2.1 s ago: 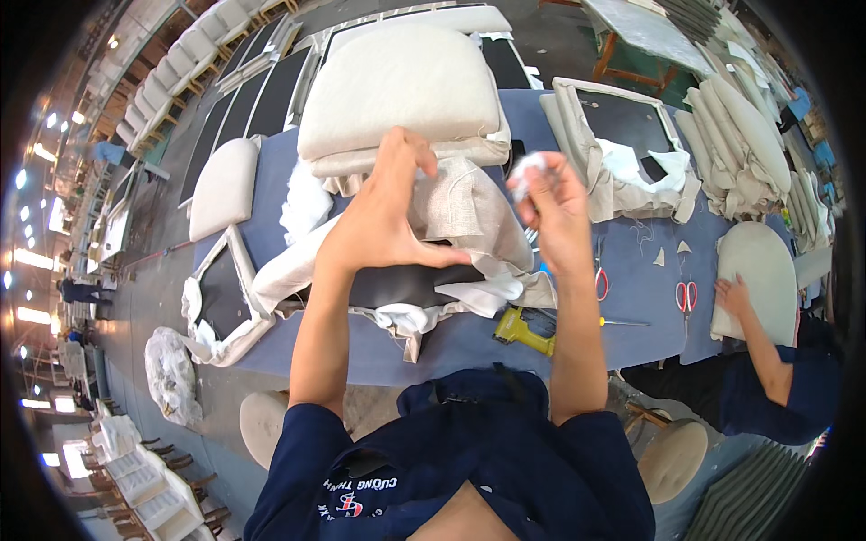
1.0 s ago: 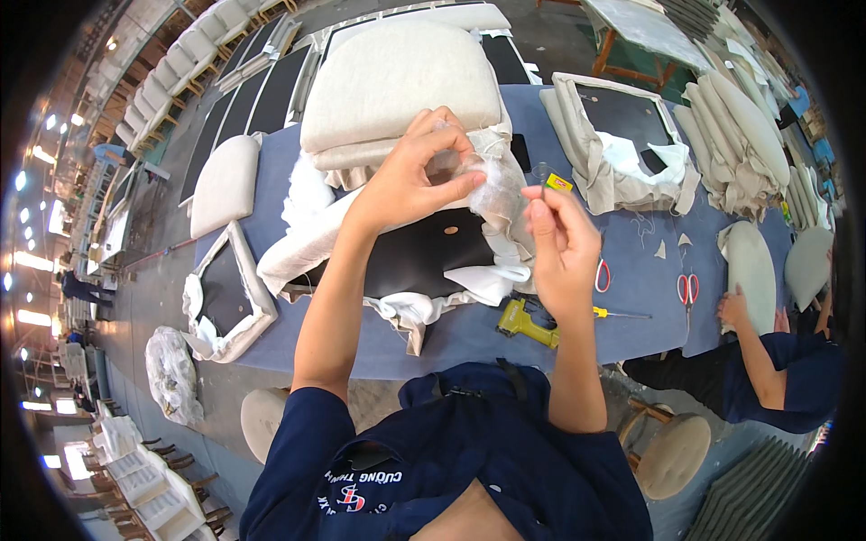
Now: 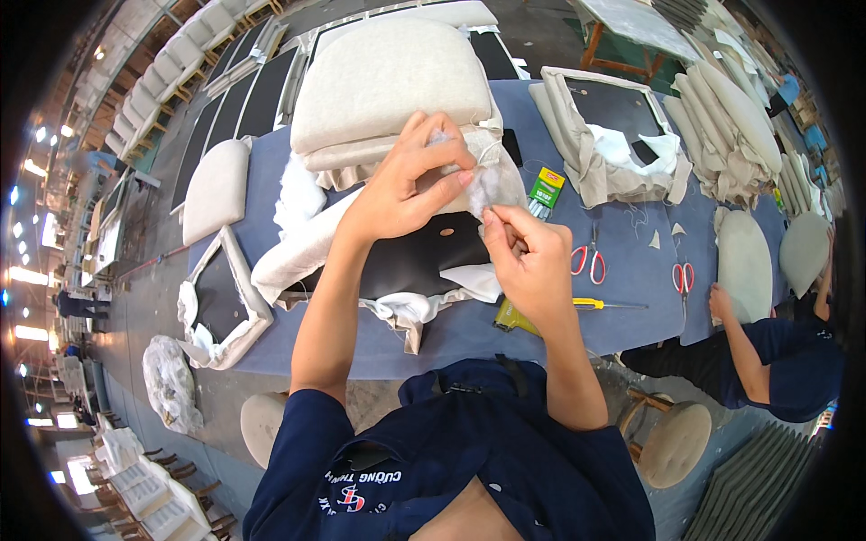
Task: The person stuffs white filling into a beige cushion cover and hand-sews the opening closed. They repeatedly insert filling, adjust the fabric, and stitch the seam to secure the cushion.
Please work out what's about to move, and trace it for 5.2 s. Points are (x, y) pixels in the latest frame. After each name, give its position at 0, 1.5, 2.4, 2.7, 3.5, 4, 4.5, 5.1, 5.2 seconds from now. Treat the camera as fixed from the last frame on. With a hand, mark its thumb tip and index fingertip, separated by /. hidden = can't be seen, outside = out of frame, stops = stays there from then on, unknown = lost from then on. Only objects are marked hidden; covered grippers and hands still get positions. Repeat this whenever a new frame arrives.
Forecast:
beige fabric-covered chair cushion: (403, 252) (476, 332) (483, 342) (483, 332) (478, 324) (479, 319) stops
left hand: (465, 182)/(462, 176) (529, 382)/(573, 331) (542, 378)/(580, 340) (539, 365)/(573, 325) (527, 347)/(559, 301) (527, 337)/(557, 291) stops
right hand: (487, 219)/(491, 218) (536, 401)/(561, 398) (549, 414)/(540, 428) (540, 397)/(534, 404) (522, 370)/(520, 373) (535, 363)/(518, 384) (530, 367)/(519, 387) (530, 357)/(520, 373) (526, 361)/(519, 366)

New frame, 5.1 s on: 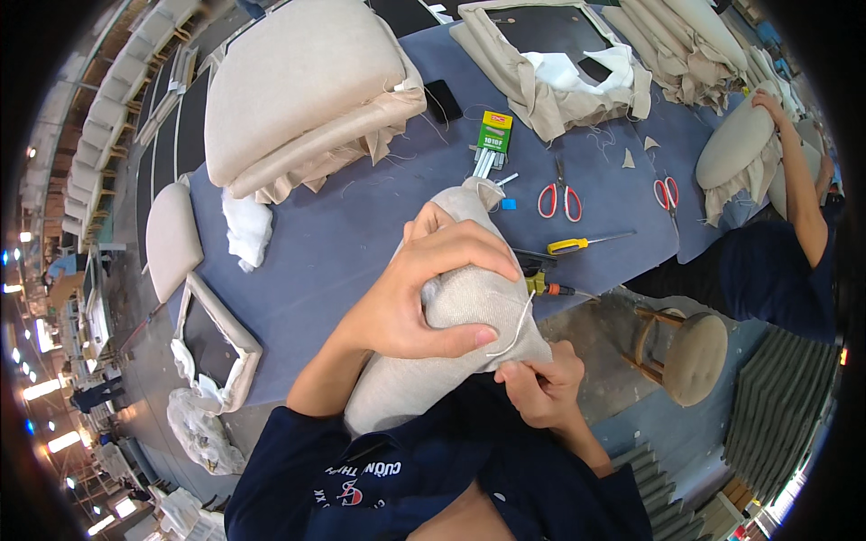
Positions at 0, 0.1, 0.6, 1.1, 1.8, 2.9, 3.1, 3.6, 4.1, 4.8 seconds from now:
beige fabric-covered chair cushion: (437, 314) (437, 314) (434, 317) (425, 324) (419, 321) (399, 326) stops
white filling wad: hidden hidden hidden hidden hidden (321, 251) (315, 247) (275, 215) (330, 223) (337, 213)
thin metal stuffing tool: hidden hidden hidden hidden hidden hidden hidden hidden (308, 157) (370, 139)
left hand: (480, 346)/(507, 277) (483, 348)/(510, 277) (482, 352)/(507, 274) (493, 357)/(513, 294) (472, 353)/(491, 280) (324, 263)/(307, 214) (326, 249)/(292, 205) (295, 243)/(246, 185) (322, 230)/(300, 192) (310, 217)/(327, 210)
right hand: (502, 361)/(496, 377) (500, 364)/(494, 369) (499, 357)/(497, 368) (524, 373)/(540, 378) (496, 358)/(492, 362) (524, 391)/(515, 358) (527, 312)/(513, 292) (315, 239)/(311, 213) (303, 207)/(310, 190) (332, 189)/(335, 149)

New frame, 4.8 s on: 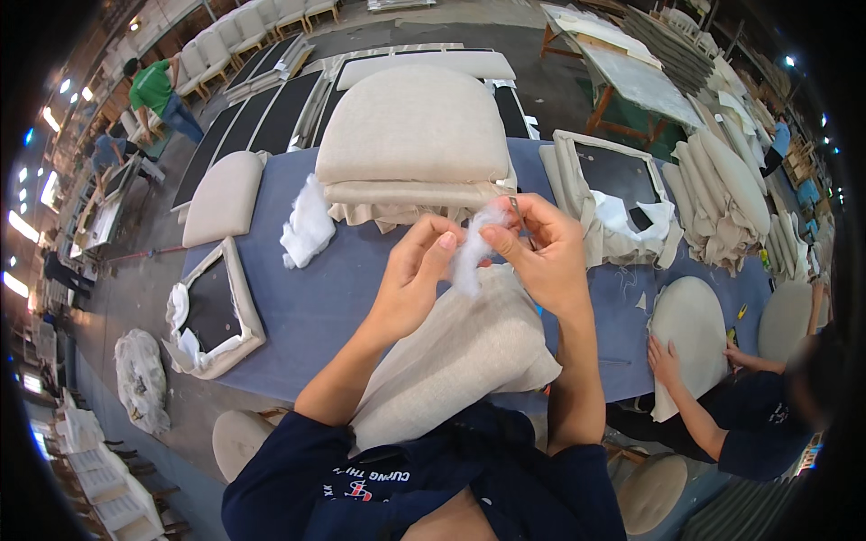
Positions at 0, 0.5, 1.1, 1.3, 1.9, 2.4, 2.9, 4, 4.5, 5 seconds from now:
beige fabric-covered chair cushion: (457, 358) (457, 358) (457, 358) (457, 358) (457, 358) (450, 344) (428, 322) (371, 316) (364, 319) (368, 323)
white filling wad: (475, 249) (476, 241) (474, 246) (478, 245) (408, 240) (430, 298) (395, 280) (315, 208) (311, 208) (318, 222)
torn tuft of white filling: hidden hidden hidden hidden (638, 231) (507, 270) (485, 240) (386, 223) (380, 242) (392, 250)
thin metal stuffing tool: (518, 215) (490, 235) (499, 232) (502, 231) (663, 250) (539, 275) (513, 243) hidden (412, 264) (417, 274)
left hand: (458, 242)/(466, 244) (476, 254)/(477, 248) (473, 257)/(479, 252) (478, 266)/(483, 262) (413, 247)/(426, 246) (450, 364)/(465, 299) (448, 343)/(427, 260) (359, 241)/(332, 209) (360, 238)/(332, 207) (375, 246)/(356, 217)
right hand: (484, 232)/(489, 209) (481, 246)/(483, 219) (479, 248)/(475, 233) (479, 248)/(478, 250) (616, 226)/(604, 231) (500, 263)/(486, 254) (480, 233)/(463, 236) (368, 247)/(386, 203) (438, 288)/(436, 281) (430, 292)/(431, 291)

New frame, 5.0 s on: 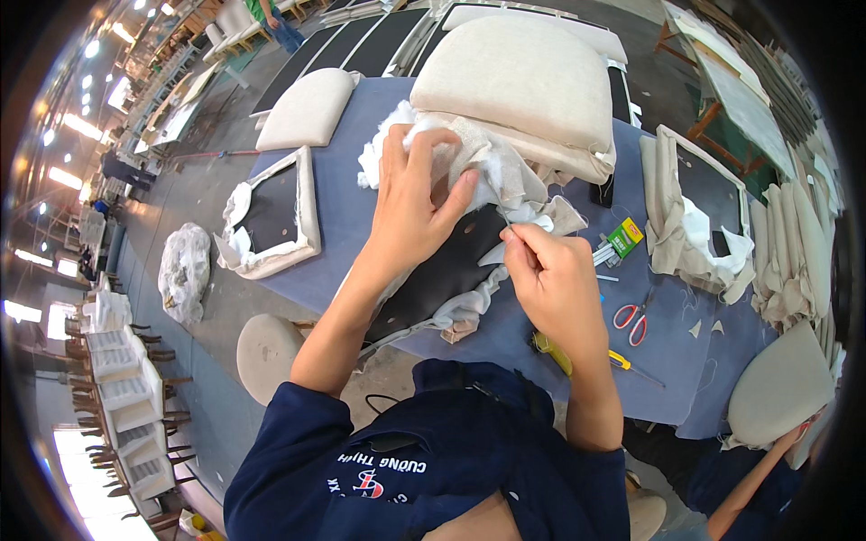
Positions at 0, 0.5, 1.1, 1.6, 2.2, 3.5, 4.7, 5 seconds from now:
beige fabric-covered chair cushion: (436, 254) (441, 256) (454, 271) (466, 275) (458, 278) (464, 274) (470, 283) (497, 301)
white filling wad: (410, 135) (426, 134) (449, 133) (485, 172) hidden (447, 187) (488, 223) (521, 196)
torn tuft of white filling: (483, 184) (488, 193) hidden hidden hidden (494, 213) hidden hidden
thin metal stuffing tool: (503, 216) (504, 213) hidden hidden hidden hidden (522, 261) hidden
left hand: (466, 174)/(453, 139) (474, 194)/(469, 181) (494, 236)/(488, 176) (508, 234)/(486, 210) (493, 210)/(454, 202) (459, 216)/(448, 219) (494, 266)/(489, 259) (511, 297)/(548, 231)
right hand: (512, 239)/(513, 238) (512, 234)/(517, 242) (527, 251)/(526, 255) (514, 245)/(519, 258) (498, 246)/(508, 259) (513, 255)/(520, 268) (533, 283)/(541, 297) (566, 352)/(562, 354)

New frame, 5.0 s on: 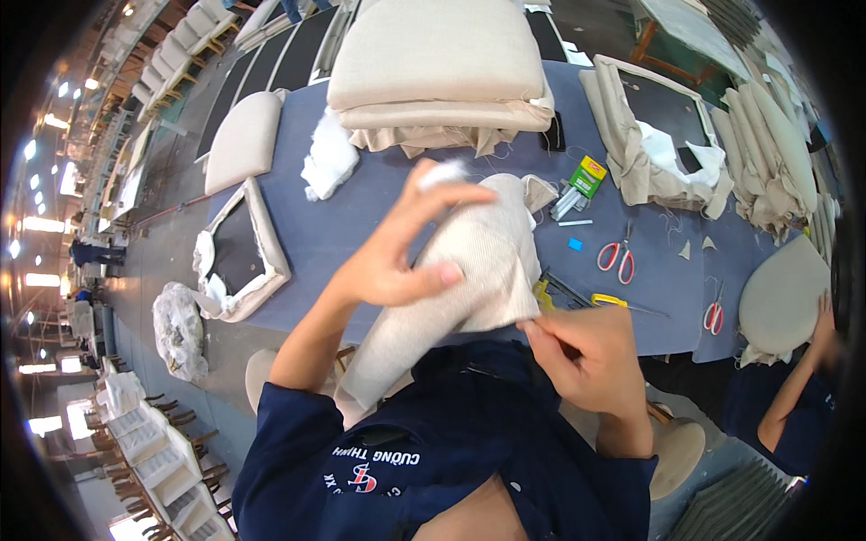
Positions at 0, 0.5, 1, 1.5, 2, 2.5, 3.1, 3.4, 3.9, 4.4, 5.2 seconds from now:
beige fabric-covered chair cushion: (447, 291) (485, 307) (491, 307) (492, 305) (486, 311) (489, 312) (490, 312) (479, 304) (479, 302) (492, 294) (488, 303)
white filling wad: (442, 174) (575, 257) (584, 254) (583, 246) (582, 257) (579, 262) (575, 258) (553, 240) (542, 238) (488, 265) (506, 347)
thin metal stuffing tool: hidden hidden hidden hidden hidden hidden hidden (673, 346) (621, 308) (622, 306) (621, 283)
left hand: (458, 285)/(484, 202) (531, 356)/(585, 290) (550, 353)/(593, 293) (553, 343)/(593, 288) (548, 352)/(591, 298) (550, 355)/(589, 301) (551, 344)/(584, 294) (538, 318)/(563, 285) (539, 315)/(561, 275) (520, 331)/(533, 267) (500, 364)/(560, 334)
right hand: (535, 326)/(532, 329) (573, 377)/(572, 361) (576, 373)/(575, 364) (577, 356)/(581, 363) (585, 372)/(591, 382) (588, 375)/(586, 369) (586, 383)/(583, 375) (652, 368)/(643, 368) (608, 326)/(595, 332) (610, 318)/(594, 323) (605, 302)/(586, 299)

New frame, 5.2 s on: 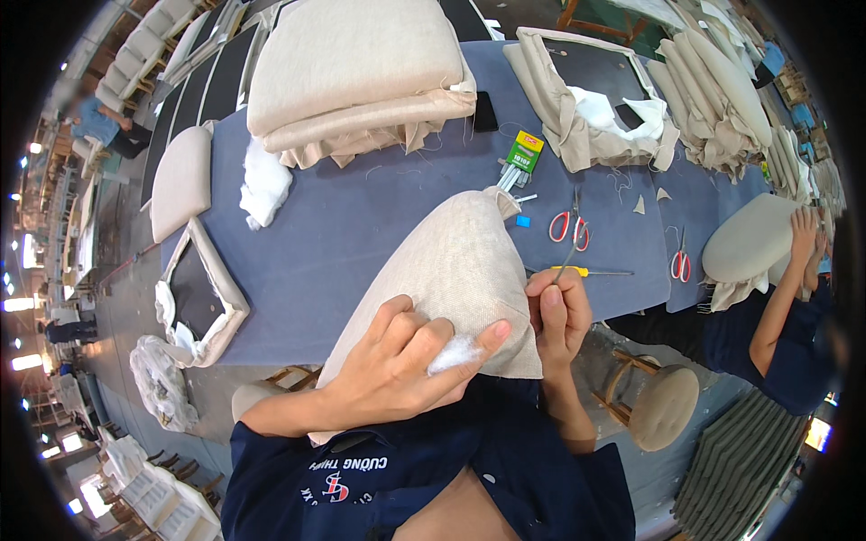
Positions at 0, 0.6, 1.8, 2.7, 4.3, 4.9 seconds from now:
beige fabric-covered chair cushion: (436, 304) (437, 303) (413, 320) (387, 319) stops
white filling wad: (455, 354) (447, 352) (446, 268) (397, 225) (311, 224) (316, 223)
thin metal stuffing tool: (566, 264) (575, 251) hidden (408, 174) (314, 174) (315, 173)
left hand: (456, 370)/(506, 333) (456, 367)/(497, 326) (469, 333)/(479, 270) (418, 232)/(359, 169) (306, 241)/(299, 228) (315, 246)/(314, 247)
right hand: (551, 288)/(531, 288) (557, 279)/(536, 282) (544, 277)/(545, 259) (407, 217)/(398, 203) (331, 219)/(327, 214) (333, 220)/(328, 212)

